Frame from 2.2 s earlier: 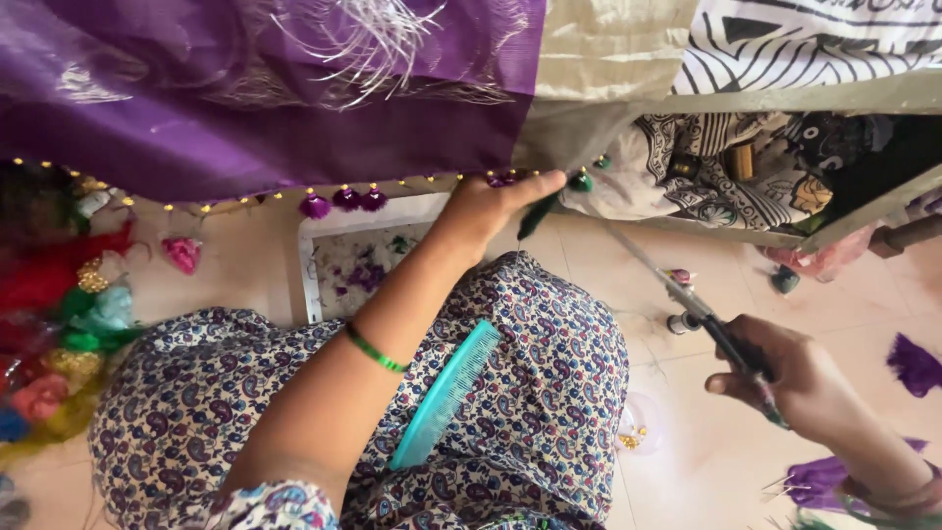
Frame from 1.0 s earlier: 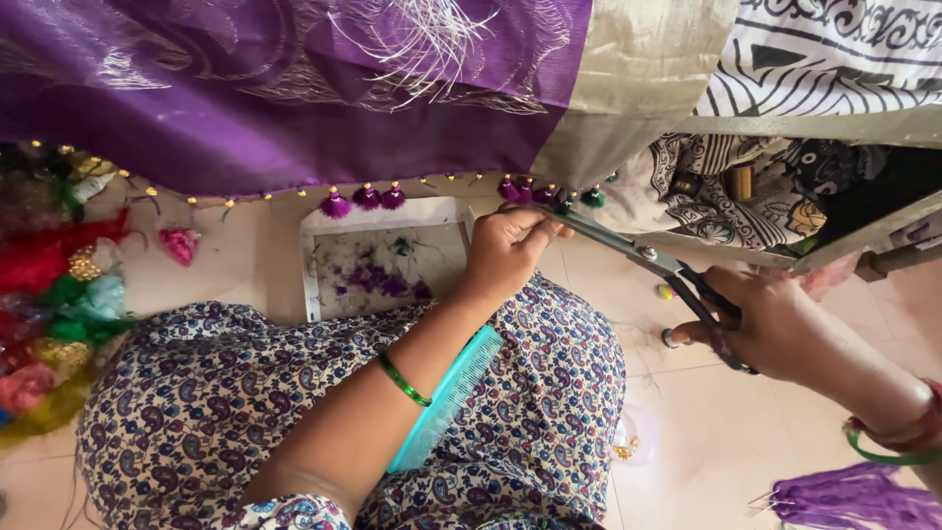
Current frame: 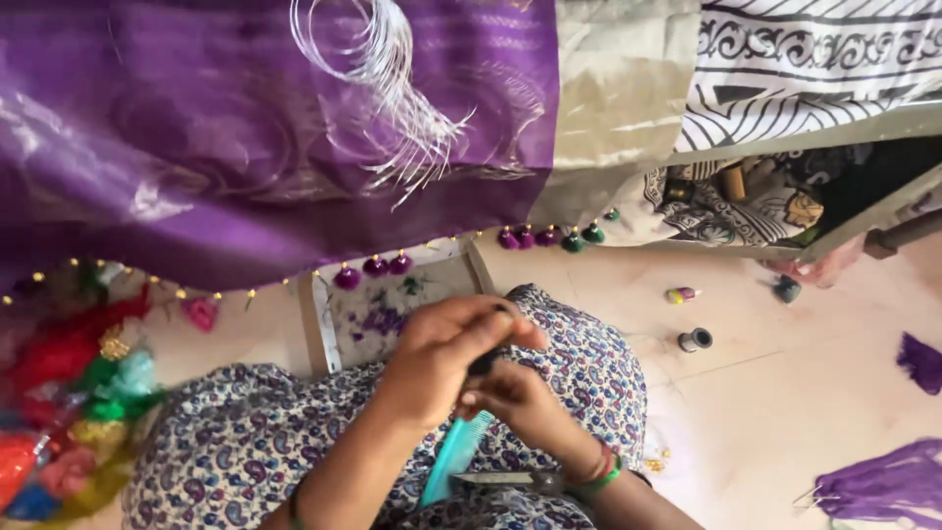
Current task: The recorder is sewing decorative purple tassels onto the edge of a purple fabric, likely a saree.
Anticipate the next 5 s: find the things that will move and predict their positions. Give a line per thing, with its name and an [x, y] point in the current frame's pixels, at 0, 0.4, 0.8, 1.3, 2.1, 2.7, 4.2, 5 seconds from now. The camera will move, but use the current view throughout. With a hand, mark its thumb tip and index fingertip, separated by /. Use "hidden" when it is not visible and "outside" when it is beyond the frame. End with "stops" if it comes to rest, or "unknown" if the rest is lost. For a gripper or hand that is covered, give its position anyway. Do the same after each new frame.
dark green thread bundle: [484, 358] [434, 374] [418, 321] [357, 361] [544, 372] [558, 365] [533, 317] hidden
purple saree with gold border: [316, 147] [316, 147] [316, 147] [316, 147] [325, 167] [321, 159] stops
thin metal hook needle: hidden hidden [482, 240] [527, 274] [626, 348] [636, 338] hidden hidden
left hand: [495, 318]/[518, 332] [423, 363]/[443, 373] [389, 333]/[373, 301] [452, 366]/[449, 346] [498, 260]/[502, 254] [496, 260]/[500, 259] [505, 317]/[509, 309] [502, 319]/[507, 315]
right hand: [477, 404]/[472, 383] [449, 353]/[420, 355] [467, 265]/[470, 258] [446, 343]/[447, 332] [645, 334]/[643, 314] [639, 341]/[633, 325] [558, 306]/[534, 285] [555, 305]/[532, 290]

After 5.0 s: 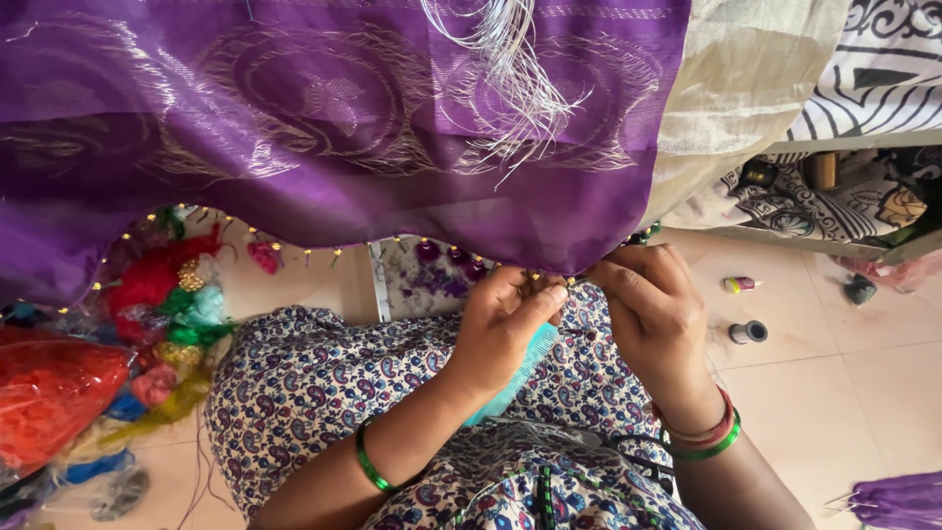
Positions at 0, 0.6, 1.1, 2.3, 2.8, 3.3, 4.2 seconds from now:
dark green thread bundle: hidden hidden hidden [569, 288] [566, 305] [563, 320] [579, 325]
purple saree with gold border: [395, 121] [396, 119] [392, 123] [391, 112] stops
thin metal hook needle: hidden hidden hidden [641, 270] [656, 268] [683, 259] hidden
left hand: [556, 293]/[562, 289] [560, 294]/[564, 292] [558, 296]/[561, 291] [577, 330]/[560, 339] [584, 264]/[563, 273] [587, 278]/[611, 280] [595, 270]/[611, 295]
right hand: [613, 285]/[593, 267] [613, 282]/[593, 264] [609, 282]/[591, 267] [634, 288]/[633, 279] [633, 298]/[637, 288] [669, 282]/[673, 269] [701, 245]/[717, 246]

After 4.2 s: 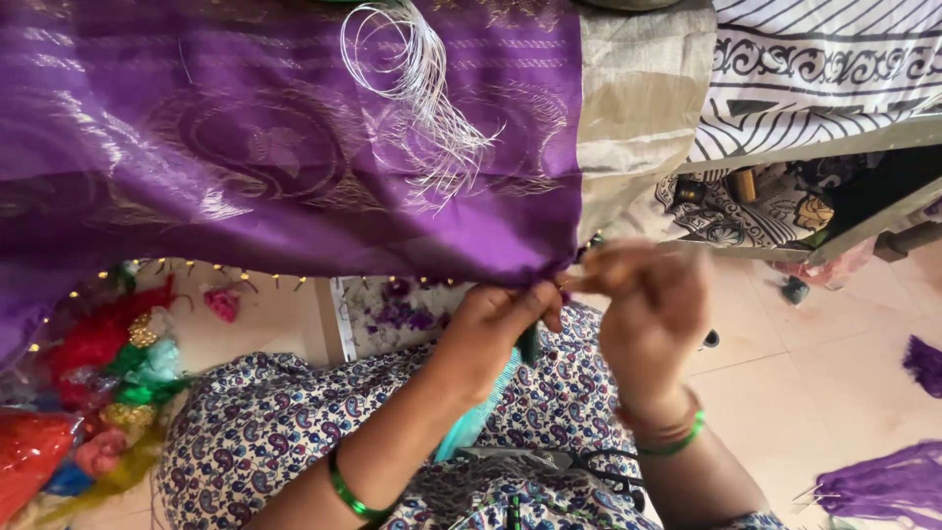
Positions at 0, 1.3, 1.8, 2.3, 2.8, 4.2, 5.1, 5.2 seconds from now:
dark green thread bundle: [530, 339] [634, 313] [571, 317] [540, 300] [535, 301] [523, 312] [524, 335] [525, 333]
thin metal hook needle: hidden [738, 276] [631, 297] hidden hidden [584, 292] [611, 276] [614, 273]
left hand: [542, 286]/[559, 308] [496, 281]/[502, 283] [513, 298]/[512, 302] [514, 311]/[518, 308] [510, 311]/[517, 313] [516, 319]/[514, 321] [546, 302]/[562, 305] [548, 302]/[564, 305]
right hand: [625, 256]/[639, 256] [726, 272]/[735, 282] [609, 306]/[601, 292] [567, 302]/[539, 280] [561, 293]/[537, 277] [566, 307]/[569, 298] [598, 285]/[609, 277] [586, 288]/[600, 281]

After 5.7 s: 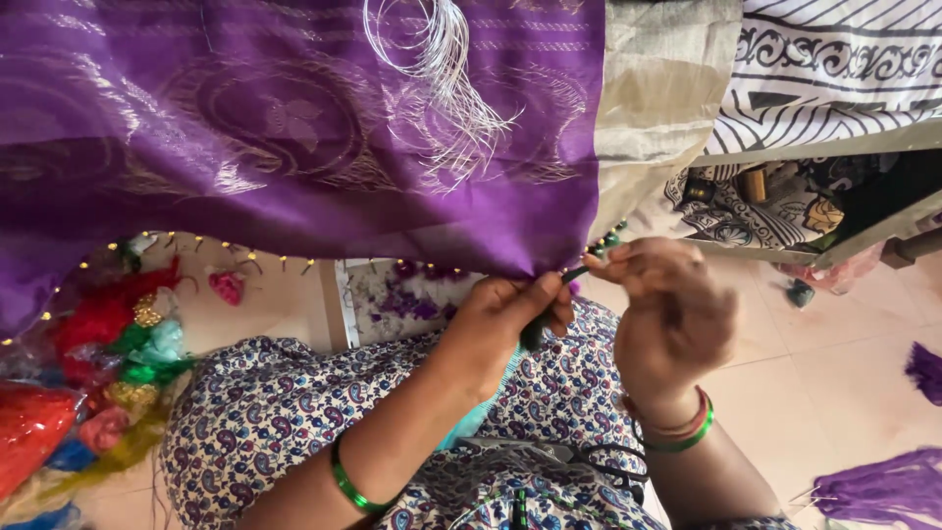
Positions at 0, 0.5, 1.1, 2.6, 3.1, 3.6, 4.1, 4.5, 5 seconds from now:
turquoise comb: [474, 411] [474, 411] [474, 411] [474, 411] [489, 405] [605, 302] [610, 330] [611, 319] [496, 415]
dark green thread bundle: [542, 314] [606, 260] [602, 280] [527, 329] [511, 304] [513, 305] [515, 306] [514, 299] [516, 279]
purple saree with gold border: [353, 132] [357, 132] [353, 133] [363, 155] [356, 137] [349, 137] [347, 128] stops
thin metal hook needle: [640, 259] [778, 207] [772, 243] hidden hidden hidden hidden hidden hidden
left hand: [557, 285]/[571, 306] [547, 289]/[566, 303] [529, 304]/[542, 296] [540, 275]/[556, 283] [526, 275]/[540, 284] [520, 274]/[533, 282] [524, 275]/[537, 286] [525, 268]/[538, 280] [518, 295]/[527, 292]
right hand: [646, 256]/[676, 253] [771, 206]/[790, 215] [773, 246]/[767, 250] [550, 292]/[529, 313] [487, 421]/[465, 405] [596, 326]/[552, 304] [598, 328]/[567, 322] [595, 329]/[569, 317] [535, 382]/[528, 364]

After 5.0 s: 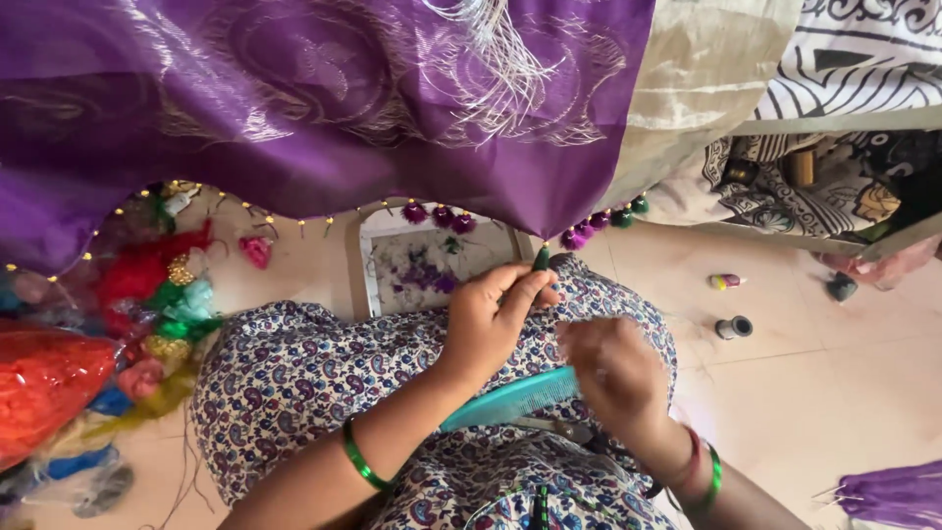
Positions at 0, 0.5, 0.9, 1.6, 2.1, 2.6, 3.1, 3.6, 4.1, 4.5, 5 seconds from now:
dark green thread bundle: [542, 262] [562, 266] [560, 279] [559, 270] [550, 300] [537, 263] [536, 267] [534, 270] [522, 292] [513, 309] [501, 246]
single silver thread strand: hidden hidden hidden [538, 58] [555, 242] [516, 245] [518, 276] [554, 316] [529, 283] [538, 265] [527, 260]
left hand: [543, 278]/[552, 276] [544, 266]/[543, 256] [555, 265]/[570, 267] [566, 272]/[564, 265] [556, 263]/[570, 259] [527, 245]/[541, 246] [544, 276]/[559, 265] [526, 247]/[544, 254] [533, 262]/[546, 268] [540, 278]/[542, 274] [496, 259]/[494, 242]
right hand: [556, 368]/[550, 349] [572, 273]/[550, 285] [580, 281]/[579, 285] outside/[559, 14] [575, 325]/[567, 315] [849, 321]/[820, 315] [540, 341]/[524, 281] [585, 356]/[588, 308] [597, 340]/[591, 307] [554, 246]/[543, 237] [502, 226]/[489, 225]

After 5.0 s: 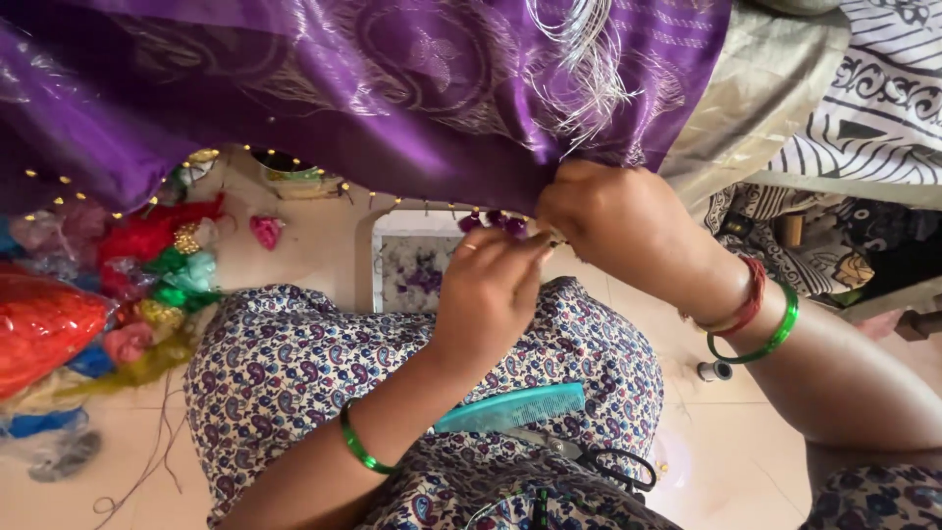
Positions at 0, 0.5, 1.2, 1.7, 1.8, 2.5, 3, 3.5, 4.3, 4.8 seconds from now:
dark green thread bundle: [552, 243] [550, 259] [556, 265] [559, 269] [562, 268] [565, 270] [567, 271] [565, 277] [564, 274] [574, 266]
purple saree with gold border: [456, 85] [458, 87] [468, 78] [472, 81] [475, 78] [482, 79] [469, 78] [473, 79] [456, 88] [459, 85]
left hand: [545, 255]/[546, 239] [545, 268]/[552, 261] [549, 267]/[555, 249] [551, 276]/[552, 268] [555, 276]/[556, 267] [552, 268]/[564, 246] [565, 275]/[562, 260] [573, 284]/[560, 269] [559, 266]/[551, 259] [581, 287]/[577, 275]
right hand: [556, 224]/[544, 221] [578, 272]/[580, 251] [558, 247]/[548, 236] [596, 281]/[590, 260] [610, 289]/[592, 274] [569, 230]/[572, 236] [591, 269]/[591, 258] [582, 271]/[574, 266] [583, 270]/[579, 268] [588, 269]/[596, 265]

